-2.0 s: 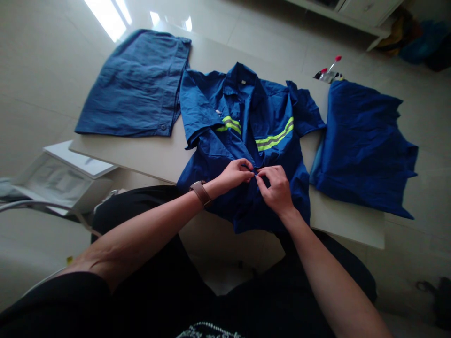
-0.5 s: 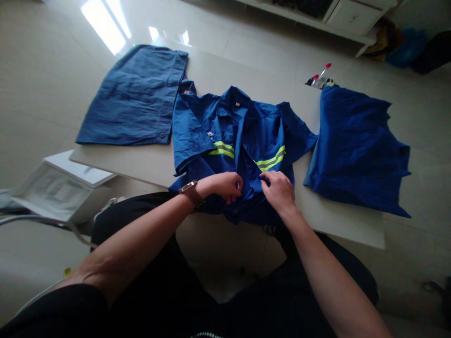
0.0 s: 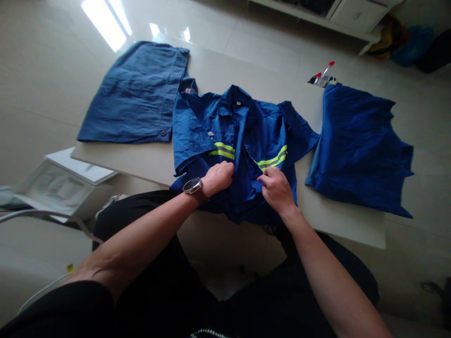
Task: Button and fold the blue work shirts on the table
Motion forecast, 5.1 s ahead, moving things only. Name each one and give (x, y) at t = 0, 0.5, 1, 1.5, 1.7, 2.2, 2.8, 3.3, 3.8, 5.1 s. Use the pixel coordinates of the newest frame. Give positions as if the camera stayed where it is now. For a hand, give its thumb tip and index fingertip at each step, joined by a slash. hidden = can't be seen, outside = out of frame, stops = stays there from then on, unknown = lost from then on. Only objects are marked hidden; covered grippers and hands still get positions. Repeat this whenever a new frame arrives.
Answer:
left hand: (230, 178)/(231, 175) (238, 176)/(239, 176) (247, 182)/(252, 180) (246, 184)/(254, 176) (245, 183)/(254, 175) (249, 183)/(251, 174) (250, 185)/(251, 172) (256, 181)/(252, 182) stops
right hand: (264, 181)/(256, 183) (261, 188)/(259, 190) (257, 174)/(259, 177) (257, 174)/(257, 177) (256, 177)/(256, 176) (254, 181)/(254, 180) (255, 182)/(255, 181) (257, 180)/(257, 186) (255, 181)/(256, 184) (258, 178)/(259, 183)

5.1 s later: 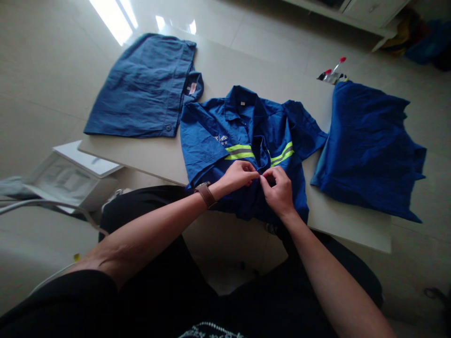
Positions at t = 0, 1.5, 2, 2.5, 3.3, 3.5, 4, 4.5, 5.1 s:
blue work shirt with yellow reflective stripes: (252, 154) (251, 157) (250, 165) stops
left hand: (258, 177)/(256, 177) (251, 186)/(250, 189) (249, 166)/(252, 162) (242, 172)/(247, 172) (249, 173)/(255, 174) (252, 173)/(257, 174) (251, 172)/(257, 173) (253, 174)/(255, 176) (252, 173)/(258, 174)
right hand: (263, 176)/(264, 181) (263, 174)/(264, 177) (262, 180)/(261, 172) (264, 183)/(260, 172) (262, 176)/(264, 170) (260, 178)/(263, 169) (260, 174)/(261, 169) (257, 174)/(260, 172) (259, 174)/(258, 175)

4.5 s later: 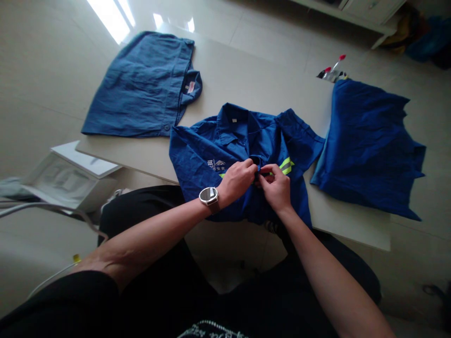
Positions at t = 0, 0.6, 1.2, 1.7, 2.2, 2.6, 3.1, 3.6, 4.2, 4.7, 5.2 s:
blue work shirt with yellow reflective stripes: (248, 168) (248, 168) (248, 168) (248, 167) (248, 167) (248, 167) (248, 167) (248, 171) (248, 177) stops
left hand: (253, 173)/(254, 175) (252, 172)/(258, 174) (250, 176)/(256, 172) (257, 176)/(253, 179) (255, 175)/(253, 181) (256, 177)/(254, 182) (252, 179)/(254, 181) (247, 187)/(248, 190) (244, 185)/(243, 189) (233, 168)/(236, 165) (243, 167)/(247, 157)
right hand: (257, 174)/(259, 171) (259, 173)/(258, 175) (258, 175)/(256, 178) (261, 175)/(259, 178) (261, 174)/(259, 177) (261, 174)/(260, 175) (259, 173)/(261, 176) (259, 173)/(264, 176) (270, 171)/(272, 168) (264, 171)/(260, 171) (261, 170)/(262, 164)

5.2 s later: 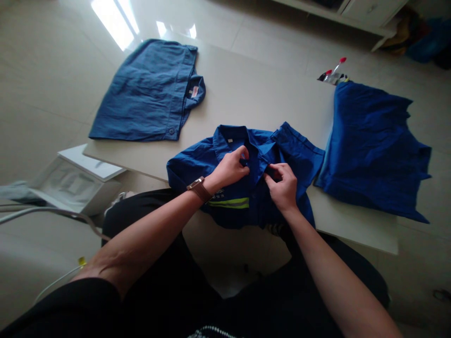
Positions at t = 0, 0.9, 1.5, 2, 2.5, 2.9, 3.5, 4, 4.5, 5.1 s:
left hand: (246, 169)/(251, 160) (249, 174)/(259, 165) (249, 173)/(261, 167) (245, 174)/(247, 173) (248, 174)/(252, 174) (250, 176)/(255, 176) (255, 176)/(255, 177) (254, 174)/(255, 172) (253, 175)/(252, 169) (254, 179)/(254, 170)
right hand: (264, 173)/(266, 166) (262, 173)/(260, 172) (260, 175)/(257, 175) (263, 175)/(258, 176) (258, 177)/(255, 175) (259, 176)/(257, 175) stops

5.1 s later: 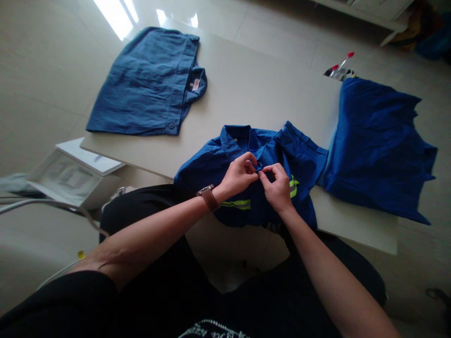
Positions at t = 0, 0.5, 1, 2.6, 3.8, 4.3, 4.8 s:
blue work shirt with yellow reflective stripes: (252, 184) (254, 184) (254, 183) (264, 194) (261, 199) (275, 188) (268, 179)
left hand: (256, 177)/(256, 167) (256, 179)/(259, 166) (251, 170)/(255, 164) (221, 160)/(229, 155) (163, 126)/(176, 128) unknown
right hand: (260, 171)/(261, 174) (262, 169)/(265, 172) (265, 166)/(272, 171) (421, 203)/(430, 204) (373, 162)/(374, 165) (368, 147)/(374, 145) (440, 171)/(432, 172)

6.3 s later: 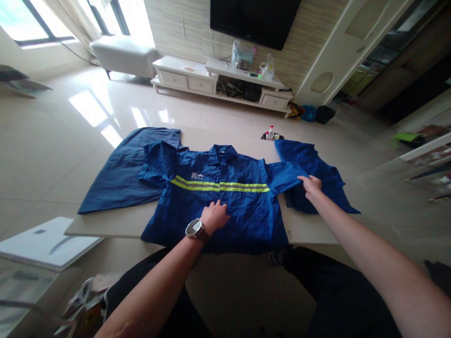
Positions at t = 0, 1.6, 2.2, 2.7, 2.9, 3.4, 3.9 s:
left hand: (229, 217)/(226, 210) (159, 179)/(155, 177) unknown
right hand: (293, 176)/(298, 178) (265, 200)/(262, 191) stops

